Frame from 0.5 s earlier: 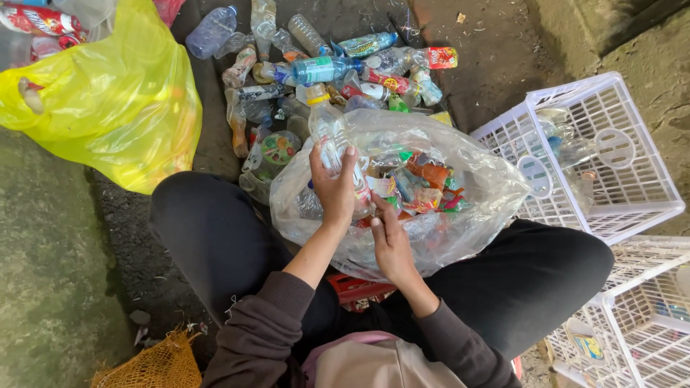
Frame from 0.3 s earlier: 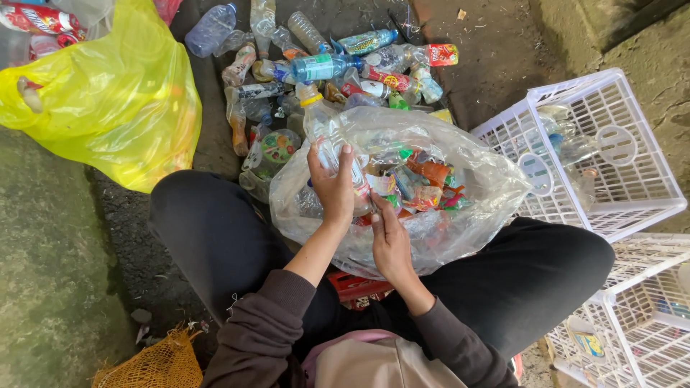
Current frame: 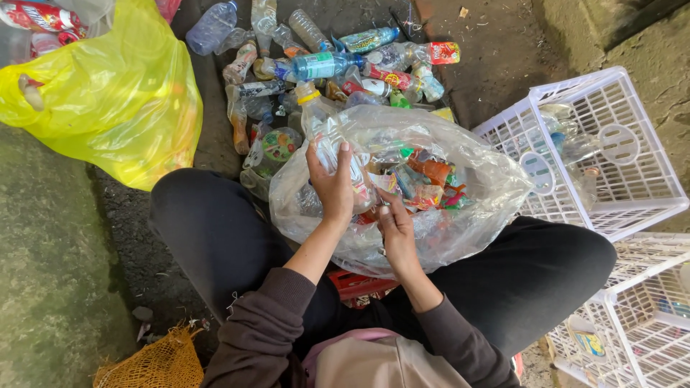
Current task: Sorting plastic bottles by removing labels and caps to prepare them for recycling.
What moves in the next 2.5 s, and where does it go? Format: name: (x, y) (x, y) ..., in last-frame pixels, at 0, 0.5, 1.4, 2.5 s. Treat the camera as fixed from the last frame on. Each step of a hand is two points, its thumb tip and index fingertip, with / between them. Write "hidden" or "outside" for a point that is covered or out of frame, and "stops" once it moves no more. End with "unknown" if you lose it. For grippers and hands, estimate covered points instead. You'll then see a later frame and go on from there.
clear plastic bottle with yellow cap: (334, 155) (349, 153) (317, 137) (382, 156)
red-handled utility knife: (382, 221) (402, 233) hidden (431, 199)
left hand: (350, 141)/(319, 133) (356, 145)/(345, 134) (353, 137)/(334, 128) (395, 196)/(371, 160)
right hand: (385, 208)/(377, 186) (403, 197)/(399, 178) (426, 186)/(418, 169) (414, 207)/(416, 200)

